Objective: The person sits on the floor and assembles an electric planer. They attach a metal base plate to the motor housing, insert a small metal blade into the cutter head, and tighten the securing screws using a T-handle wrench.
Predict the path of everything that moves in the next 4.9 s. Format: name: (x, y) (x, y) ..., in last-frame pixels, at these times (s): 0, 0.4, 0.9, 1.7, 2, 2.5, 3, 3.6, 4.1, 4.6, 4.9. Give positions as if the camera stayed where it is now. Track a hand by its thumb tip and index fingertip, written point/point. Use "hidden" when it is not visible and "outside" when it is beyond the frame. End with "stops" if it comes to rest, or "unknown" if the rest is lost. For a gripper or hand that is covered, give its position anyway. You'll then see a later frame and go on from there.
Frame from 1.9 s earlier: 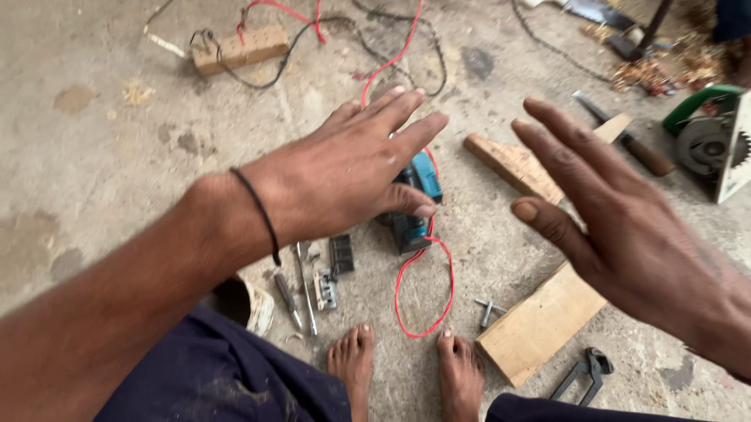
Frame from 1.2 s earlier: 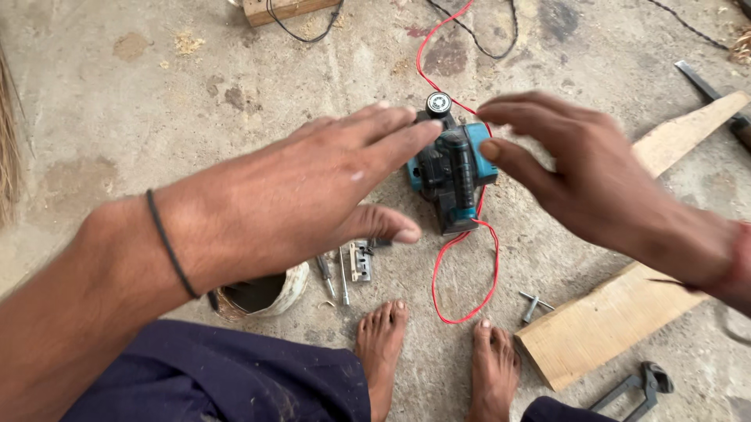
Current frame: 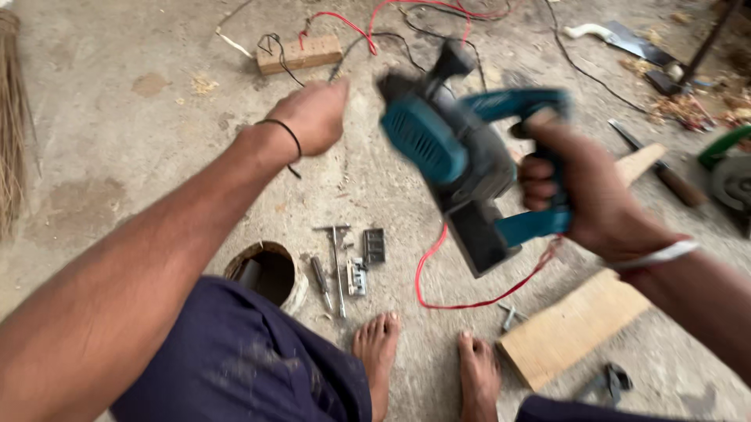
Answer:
teal electric planer: (472, 164) (510, 237) (478, 259) outside outside (525, 253) (469, 280) (447, 278) stops
left hand: (334, 122)/(345, 101) (440, 73)/(484, 108) (465, 123)/(463, 152) outside outside (523, 151)/(495, 147) (461, 209)/(438, 216) (447, 221)/(431, 210) (442, 217)/(434, 219) (444, 224)/(429, 220) (447, 232)/(425, 232)
right hand: (537, 128)/(522, 140) (621, 262)/(574, 256) (516, 306)/(476, 310) (724, 191)/(657, 158) (665, 214)/(588, 201) (495, 305)/(457, 316) (463, 321)/(436, 317) (504, 335)/(466, 349) (499, 235)/(489, 253) (490, 239)/(475, 247) (494, 251)/(479, 251)

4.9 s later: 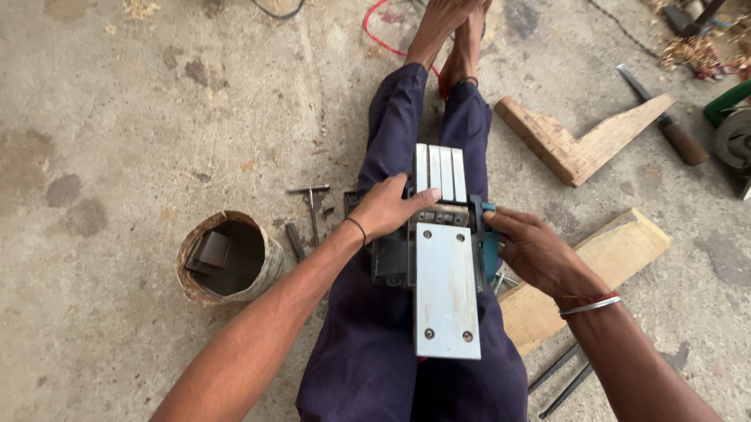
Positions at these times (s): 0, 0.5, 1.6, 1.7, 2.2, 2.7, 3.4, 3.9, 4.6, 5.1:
short T-handle wrench: (501, 279) (501, 279) (501, 279) (501, 279) (501, 279) (501, 279) (501, 279) (501, 279) (494, 196) (463, 212)
left hand: (440, 194)/(414, 192) (435, 198)/(411, 194) (439, 194)/(413, 186) (438, 195)/(416, 190) (439, 197)/(403, 181) (431, 196)/(404, 179) (431, 201)/(412, 180) (433, 207)/(415, 184) (434, 215)/(413, 181) (433, 221)/(408, 182)
right hand: (491, 215)/(474, 214) (493, 211)/(472, 215) (493, 221)/(482, 212) (492, 220)/(479, 212) (491, 216)/(481, 211) (489, 213)/(484, 209) (510, 205)/(498, 201) (500, 265)/(501, 260) (515, 189)/(512, 174) (469, 209)/(462, 194)

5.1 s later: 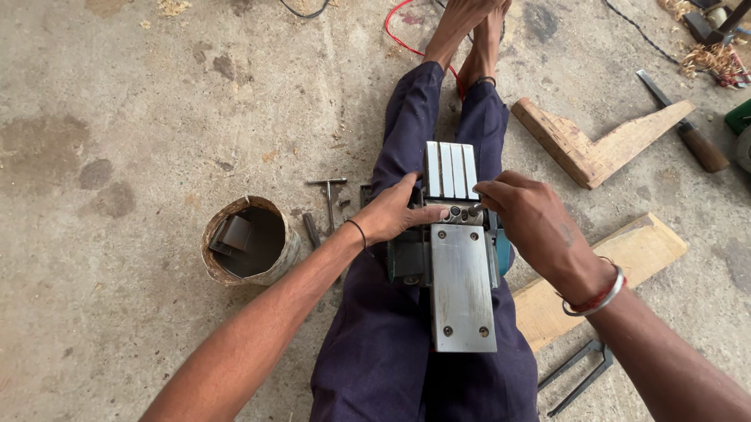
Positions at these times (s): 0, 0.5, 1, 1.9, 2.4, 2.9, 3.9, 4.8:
teal electric planer: (453, 244) (451, 245) (451, 244) (451, 245) (458, 238) (462, 232) (443, 253) (445, 246)
short T-handle wrench: (479, 206) (475, 201) (474, 197) (472, 194) (481, 187) (486, 189) (506, 219) hidden
left hand: (447, 216)/(423, 179) (447, 217)/(420, 179) (434, 205)/(422, 175) (435, 198)/(426, 181) (484, 204)/(486, 168) (482, 194)/(480, 183) (493, 211)/(500, 208) (492, 227)/(492, 212)
right hand: (485, 205)/(478, 190) (475, 209)/(478, 218) (480, 207)/(472, 203) (477, 198)/(475, 206) (490, 192)/(488, 192) (501, 189)/(495, 189) (496, 213)/(487, 198) (487, 212)/(484, 198)

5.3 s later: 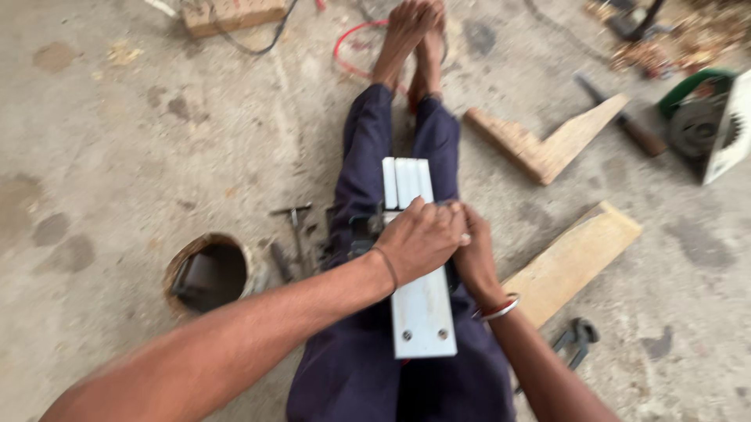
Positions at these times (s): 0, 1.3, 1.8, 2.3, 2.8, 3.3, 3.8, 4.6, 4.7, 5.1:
left hand: (459, 235)/(447, 216) (455, 225)/(445, 221) (465, 227)/(442, 226) (472, 226)/(444, 226) (462, 207)/(444, 218) (441, 177)/(433, 186) (429, 211)/(419, 209) (443, 228)/(416, 218) (445, 228)/(413, 221) (444, 226)/(411, 225)
right hand: (448, 217)/(441, 207) (455, 225)/(442, 205) (458, 221)/(442, 204) (456, 215)/(443, 208) (453, 209)/(444, 218) (462, 211)/(447, 212) (459, 210)/(444, 213) (458, 209)/(445, 212) stops

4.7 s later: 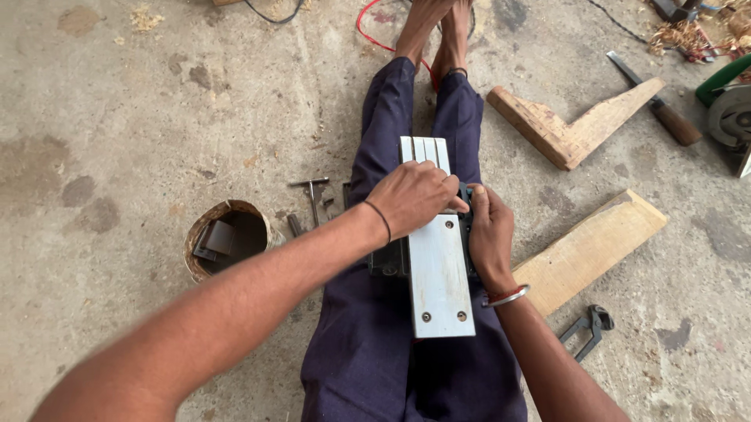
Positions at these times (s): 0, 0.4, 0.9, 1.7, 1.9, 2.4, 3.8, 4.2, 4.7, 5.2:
short T-handle wrench: hidden hidden hidden hidden (443, 189) (450, 176) (475, 186) (476, 160) (478, 124) (477, 153)
left hand: (466, 207)/(433, 199) (465, 204)/(431, 203) (464, 203)/(430, 202) (448, 165)/(441, 185) (439, 155)/(442, 174) (448, 180)/(440, 175) (466, 179)/(463, 185) (468, 186)/(461, 189) (481, 133)/(467, 139) (468, 184)/(458, 193)

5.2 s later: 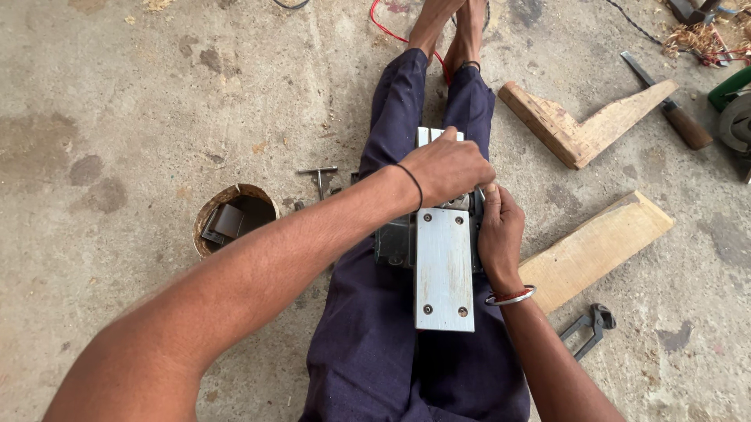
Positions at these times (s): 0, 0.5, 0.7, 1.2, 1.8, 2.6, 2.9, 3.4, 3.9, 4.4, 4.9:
short T-handle wrench: (489, 150) (486, 176) (483, 162) (456, 187) (451, 191) (463, 150) (373, 149) (346, 164) (323, 177) (323, 177) hidden
long T-handle socket wrench: (320, 186) (320, 186) (320, 186) (320, 186) (320, 186) (320, 186) (320, 186) (320, 186) (320, 186) (314, 202) (366, 106)
left hand: (479, 181)/(468, 190) (479, 178)/(472, 170) (485, 169)/(477, 170) (449, 185)/(456, 182) (453, 179)/(450, 189) (467, 138)/(464, 144) (366, 139)/(368, 149) (325, 176)/(330, 167) (318, 204)/(317, 203) (324, 193)/(318, 200) (392, 114)/(384, 100)
right hand: (492, 186)/(477, 191) (490, 185)/(475, 194) (490, 184)/(474, 196) (491, 183)/(471, 191) (490, 184)/(471, 193) (489, 186)/(473, 189) (487, 183)/(474, 186) (492, 182)/(477, 186) (494, 187)/(480, 188) (490, 185)/(477, 186) (486, 177)/(487, 169)

